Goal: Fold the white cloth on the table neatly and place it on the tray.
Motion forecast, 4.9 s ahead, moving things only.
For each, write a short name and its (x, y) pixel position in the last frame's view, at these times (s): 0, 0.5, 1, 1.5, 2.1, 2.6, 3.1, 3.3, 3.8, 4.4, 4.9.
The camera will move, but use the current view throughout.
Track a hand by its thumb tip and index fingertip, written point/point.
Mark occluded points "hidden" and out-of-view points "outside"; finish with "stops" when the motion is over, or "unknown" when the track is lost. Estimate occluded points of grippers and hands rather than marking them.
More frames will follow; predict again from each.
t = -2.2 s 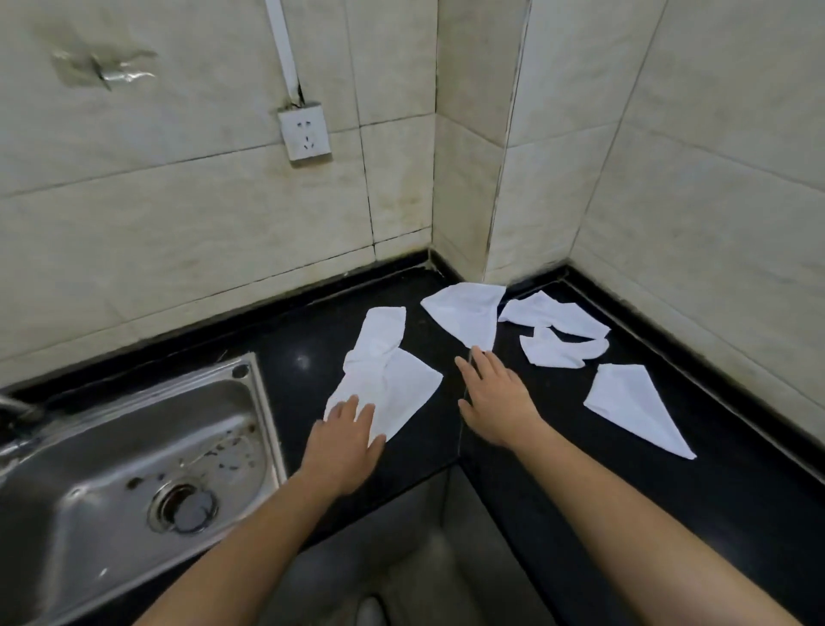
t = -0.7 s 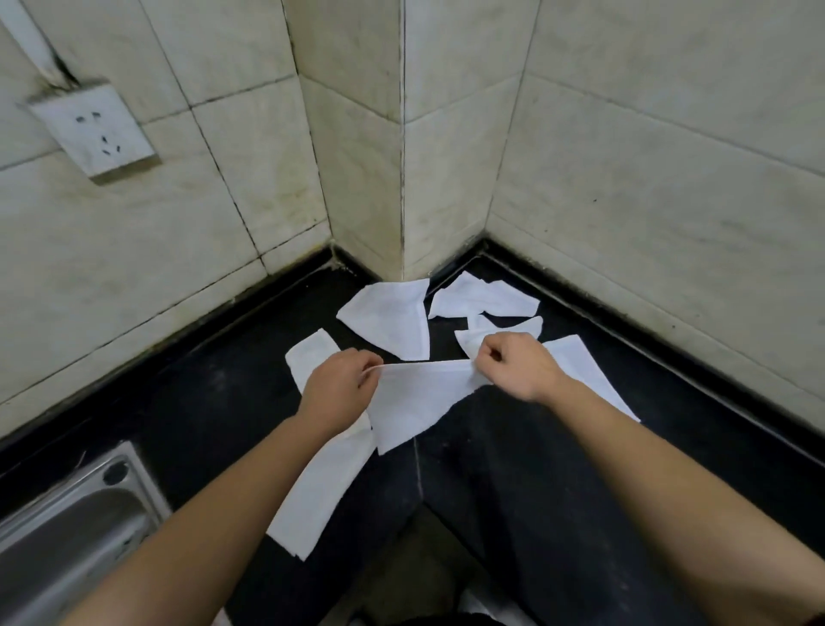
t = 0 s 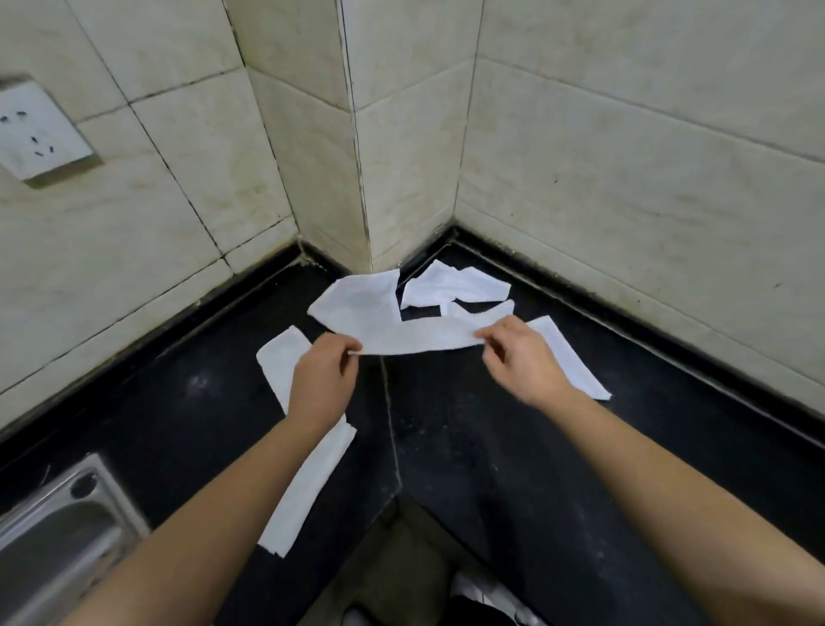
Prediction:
white square cloth: (419, 336) (416, 455) (417, 425) (411, 421) (404, 423) (411, 420) (416, 418) (426, 416) (385, 425) stops
left hand: (351, 356)/(356, 349) (359, 541)/(366, 535) (357, 421)/(357, 414) (347, 407)/(345, 404) (389, 421)/(374, 395) (393, 424)/(376, 393) (395, 423)/(376, 392) (406, 422)/(385, 390) (337, 428)/(330, 405) (344, 428)/(336, 405) (365, 443)/(361, 422)
right hand: (489, 348)/(477, 336) (485, 500)/(482, 497) (468, 393)/(465, 385) (456, 382)/(454, 374) (416, 415)/(420, 385) (452, 401)/(469, 406) (449, 397)/(451, 403) (459, 395)/(462, 400) (381, 401)/(386, 394) (399, 408)/(397, 404) (411, 406)/(415, 392)

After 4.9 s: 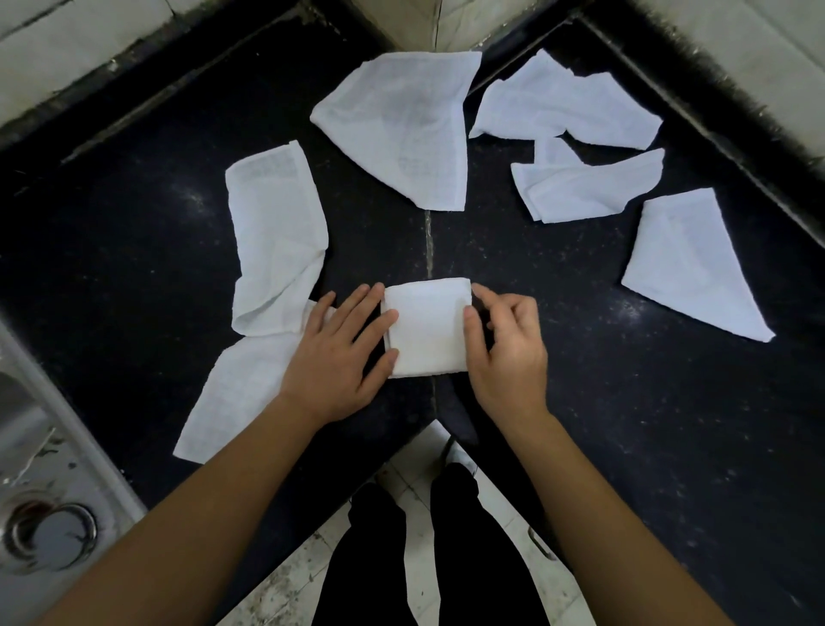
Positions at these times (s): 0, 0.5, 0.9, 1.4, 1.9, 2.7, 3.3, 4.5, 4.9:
white square cloth: (427, 328) (419, 326) (413, 328) (415, 330) (534, 335) outside hidden hidden hidden
left hand: (392, 348)/(387, 313) (396, 352)/(388, 297) (381, 358)/(378, 308) (369, 334)/(364, 292) (392, 303)/(405, 297) outside unknown
right hand: (472, 309)/(480, 285) (446, 310)/(455, 266) (425, 322)/(456, 264) (447, 315)/(450, 310) (549, 297)/(577, 243) unknown

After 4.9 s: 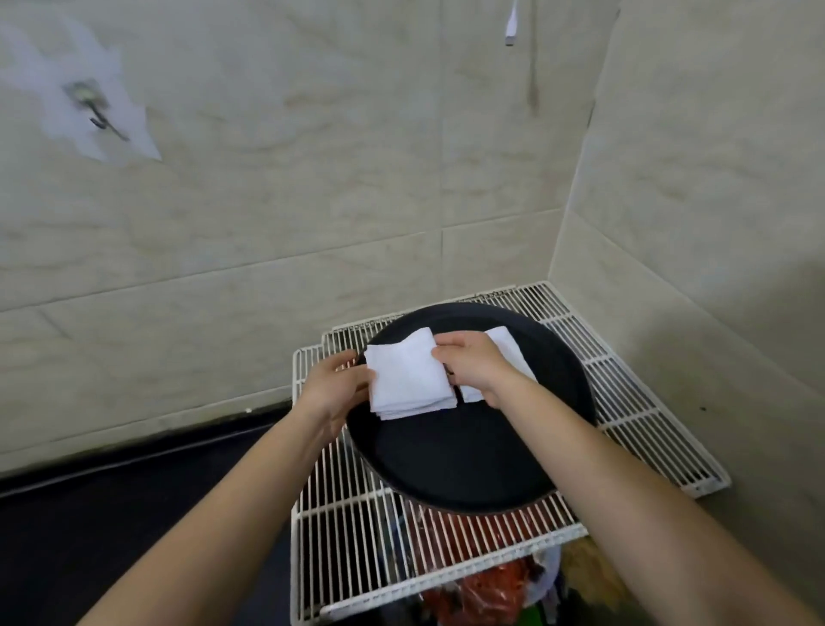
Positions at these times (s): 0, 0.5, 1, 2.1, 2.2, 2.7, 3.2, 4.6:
right hand: (438, 354)/(425, 346) (444, 354)/(444, 339) (423, 377)/(427, 339) outside outside unknown

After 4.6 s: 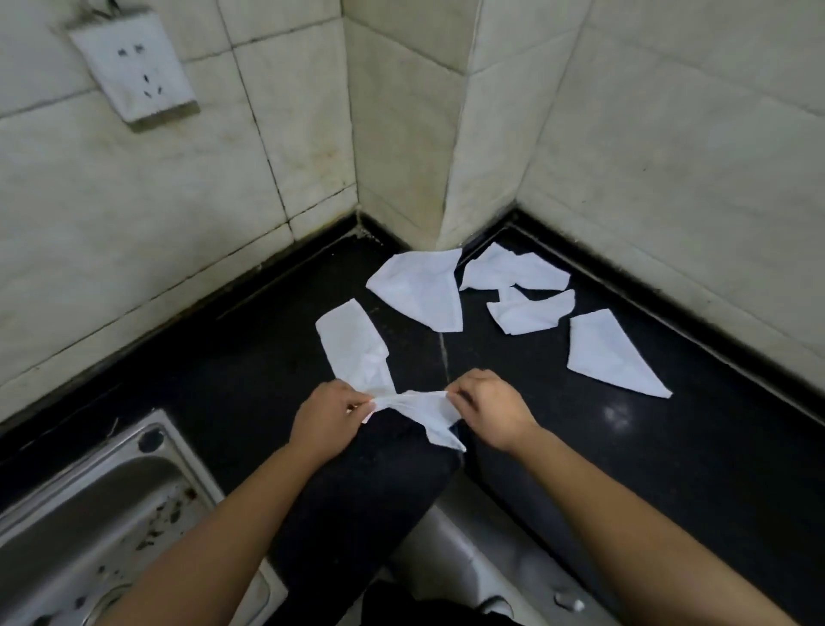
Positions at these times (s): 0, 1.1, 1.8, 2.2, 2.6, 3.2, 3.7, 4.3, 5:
white square cloth: (421, 412) (582, 393) (513, 442) (514, 425) (509, 415) (511, 409) (512, 413) (518, 412) (510, 412)
left hand: (372, 404)/(375, 406) (528, 346)/(532, 335) (456, 498)/(453, 500) (459, 427)/(461, 422) (458, 381)/(453, 377) (475, 396)/(470, 375) (494, 419)/(482, 385) (524, 423)/(511, 385) (486, 409)/(474, 377)
right hand: (451, 395)/(450, 397) (672, 365)/(654, 352) (580, 511)/(569, 504) (576, 448)/(579, 440) (571, 396)/(568, 389) (559, 392)/(562, 373) (539, 408)/(563, 383) (558, 407)/(567, 419) (556, 401)/(558, 409)

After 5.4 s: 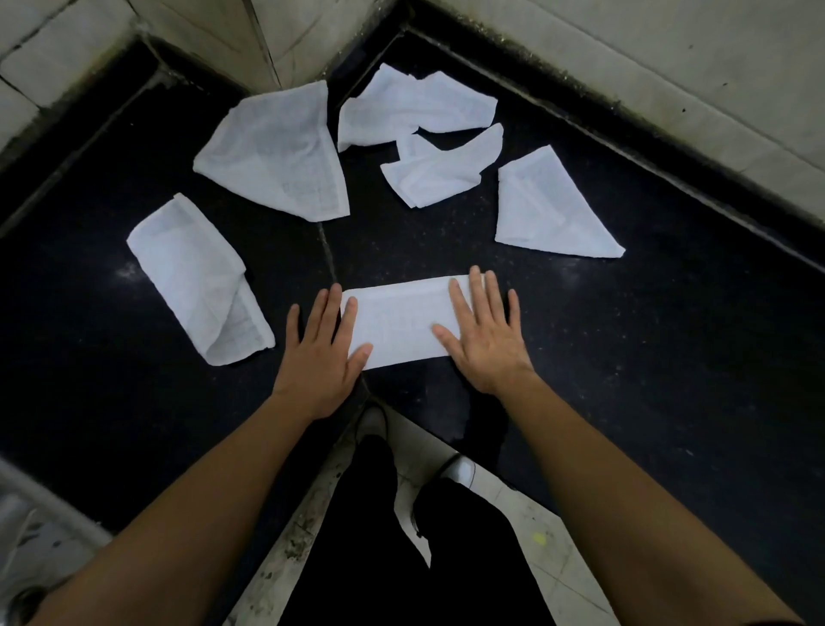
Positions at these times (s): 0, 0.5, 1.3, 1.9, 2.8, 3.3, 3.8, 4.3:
white square cloth: (406, 321) (414, 320) (374, 325) (373, 325) (382, 322) (383, 324) (575, 315) outside
left hand: (364, 343)/(347, 300) (358, 342)/(345, 301) (329, 346)/(322, 307) (322, 328)/(322, 297) (354, 339)/(343, 300) (354, 338)/(338, 300) (505, 253)/(499, 282) outside
right hand: (438, 325)/(458, 279) (482, 308)/(491, 308) (368, 307)/(373, 295) (414, 306)/(409, 283) (406, 303)/(426, 284) (400, 302)/(407, 308) (606, 303)/(601, 299) outside

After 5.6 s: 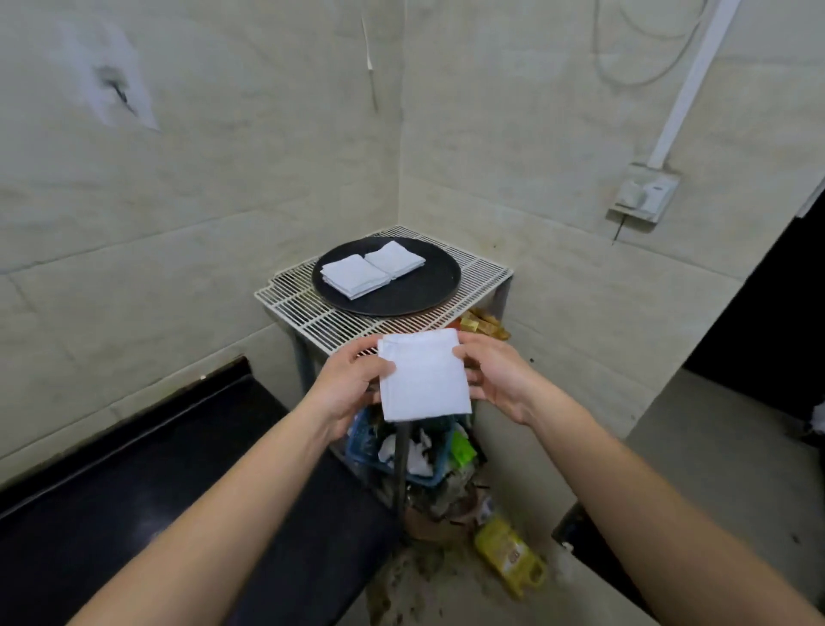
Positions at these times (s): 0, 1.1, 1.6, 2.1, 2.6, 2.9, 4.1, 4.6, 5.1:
white square cloth: (423, 374) (362, 254) (359, 253) (356, 259) (365, 252) (365, 252) hidden hidden hidden
left hand: (392, 370)/(394, 344) (334, 270)/(319, 263) (331, 269)/(315, 265) (331, 277)/(317, 274) (274, 239)/(238, 229) (134, 332)/(40, 316) unknown
right hand: (459, 357)/(437, 340) (367, 252)/(354, 250) (364, 251)/(352, 247) (365, 257)/(356, 252) (319, 207)/(316, 198) (186, 258)/(167, 230) unknown

